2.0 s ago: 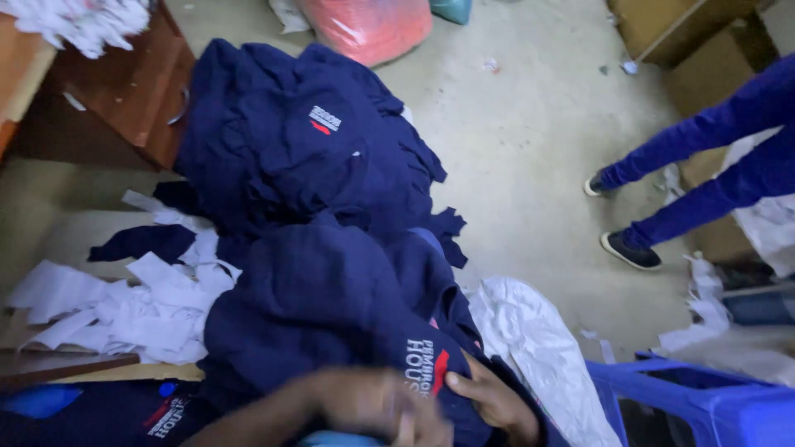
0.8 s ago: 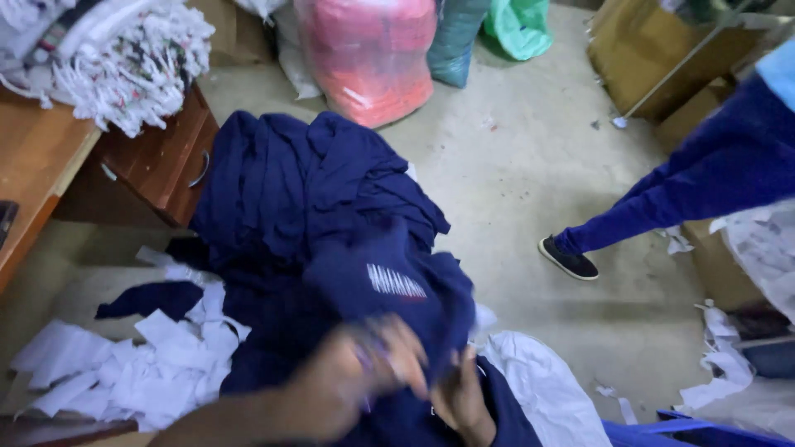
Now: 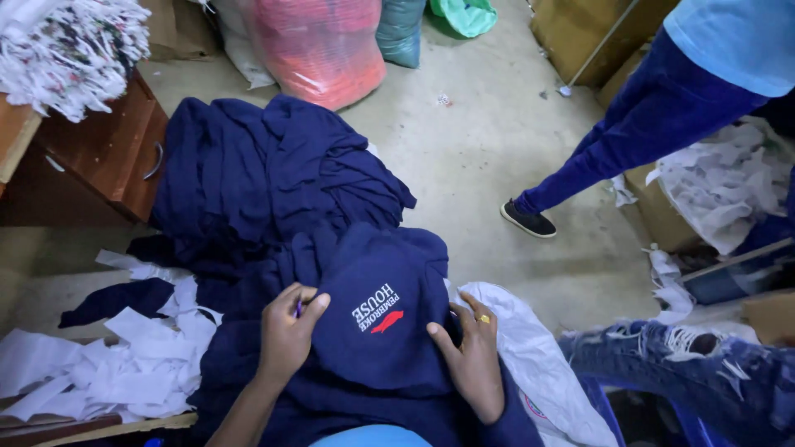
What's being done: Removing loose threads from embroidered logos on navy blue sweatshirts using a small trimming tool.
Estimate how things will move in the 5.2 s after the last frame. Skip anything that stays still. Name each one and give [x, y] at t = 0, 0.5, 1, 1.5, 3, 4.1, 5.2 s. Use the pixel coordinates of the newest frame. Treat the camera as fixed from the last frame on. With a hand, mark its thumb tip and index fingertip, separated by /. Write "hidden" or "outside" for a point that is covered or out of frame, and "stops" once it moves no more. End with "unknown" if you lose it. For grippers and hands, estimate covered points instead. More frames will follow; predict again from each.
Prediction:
navy sweatshirt with embroidered logo: [376, 317] [348, 317] [333, 302] [336, 295] [332, 293] stops
small purple thread snips: [299, 307] [285, 425] [287, 353] [351, 344] [352, 342] [345, 352] [343, 353]
left hand: [326, 306]/[320, 314] [322, 420]/[302, 423] [310, 360]/[303, 317] [349, 359]/[354, 333] [348, 351]/[357, 332] [338, 368]/[348, 345] [340, 360]/[349, 345]
right hand: [429, 331]/[446, 306] [481, 317]/[453, 309] [393, 342]/[385, 320] [395, 340]/[387, 318] [392, 348]/[389, 338] [400, 341]/[403, 364] [397, 347]/[385, 352]

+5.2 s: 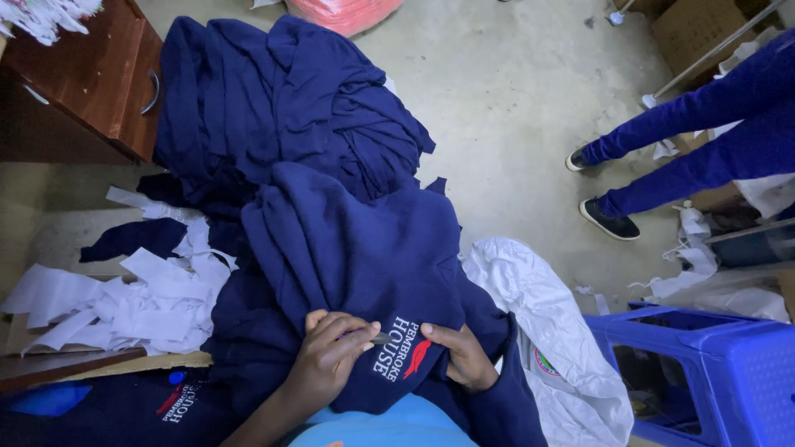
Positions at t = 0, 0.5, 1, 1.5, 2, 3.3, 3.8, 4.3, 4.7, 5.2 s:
small purple thread snips: [373, 338] [357, 332] [379, 335] [385, 340] [389, 338] stops
left hand: [369, 345]/[380, 331] [375, 354]/[382, 326] [385, 352]/[395, 327] [386, 351]/[396, 330] [389, 348]/[399, 328] [392, 348]/[402, 330] [393, 344]/[401, 333] [394, 339]/[405, 331] [394, 338]/[403, 323] [393, 345]/[399, 321]
right hand: [428, 329]/[415, 334] [411, 353]/[398, 326] [429, 338]/[418, 310] [430, 338]/[416, 314] [432, 339]/[419, 318] [434, 340]/[420, 313] [432, 342]/[419, 315] [431, 341]/[417, 312] [430, 337]/[417, 310] [424, 342]/[414, 309]

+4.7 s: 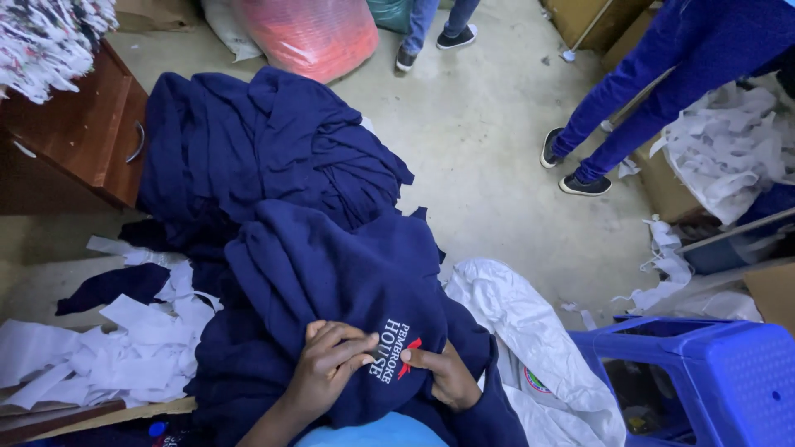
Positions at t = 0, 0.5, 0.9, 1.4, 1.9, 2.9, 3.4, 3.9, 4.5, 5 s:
small purple thread snips: [373, 354] [370, 357] [358, 372] [360, 373] [365, 369] [364, 367] [360, 389] [366, 383] stops
left hand: [371, 360]/[378, 345] [370, 367]/[374, 343] [371, 386]/[371, 361] [369, 383]/[370, 359] [373, 381]/[375, 356] [371, 372]/[377, 356] [368, 403]/[368, 377] [371, 397]/[369, 372] [374, 394]/[373, 369] [371, 390]/[375, 372]
right hand: [408, 357]/[394, 332] [401, 363]/[390, 331] [414, 343]/[399, 343] [413, 345]/[396, 341] [412, 346]/[396, 347] [413, 351]/[397, 344] [415, 346]/[398, 346] stops

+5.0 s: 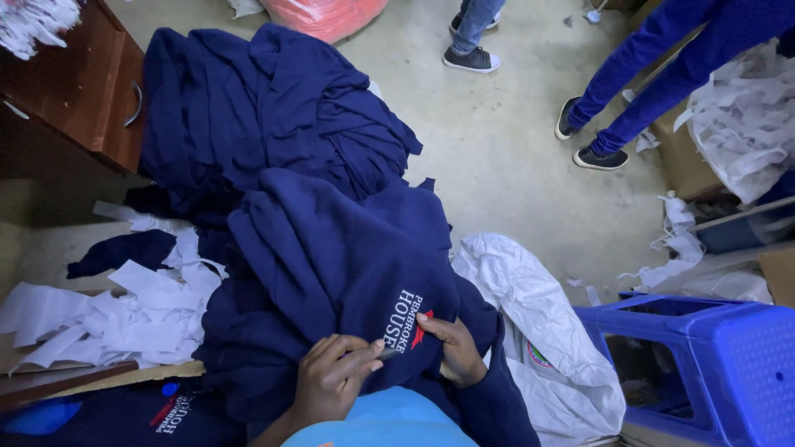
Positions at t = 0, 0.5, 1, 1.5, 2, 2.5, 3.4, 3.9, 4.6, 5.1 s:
small purple thread snips: [376, 354] [374, 356] [371, 354] [368, 349] [372, 346] [372, 348] [368, 357] [370, 361] [321, 393] [361, 348]
left hand: [377, 364]/[381, 346] [376, 363]/[375, 342] [378, 364]/[375, 343] [366, 360]/[362, 340] [374, 356]/[371, 338] [375, 358]/[374, 335] [359, 372]/[379, 351] [385, 377]/[389, 334] [354, 391]/[373, 397] [369, 361]/[378, 326]
right hand: [424, 320]/[410, 319] [426, 320]/[409, 312] [425, 322]/[410, 320] [425, 318]/[408, 319] [423, 322]/[407, 315] [422, 328]/[408, 309] [419, 328]/[402, 311] [415, 340]/[404, 309] [402, 360]/[388, 316] [404, 351]/[393, 322]

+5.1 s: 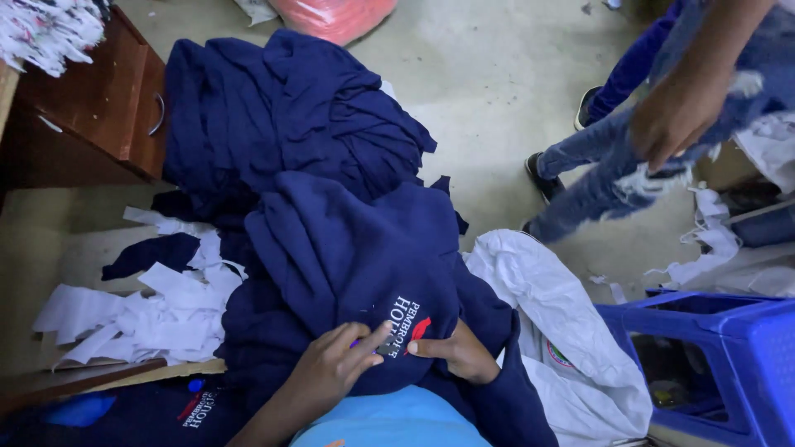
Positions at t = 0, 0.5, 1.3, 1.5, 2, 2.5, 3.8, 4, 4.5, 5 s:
right hand: [413, 349]/[403, 321] [415, 349]/[405, 318] [413, 350]/[404, 318] [413, 350]/[404, 318] [412, 351]/[403, 313] [411, 352]/[403, 316] [412, 351]/[405, 312] [412, 351]/[406, 308] [411, 352]/[406, 309] [421, 328]/[416, 298]

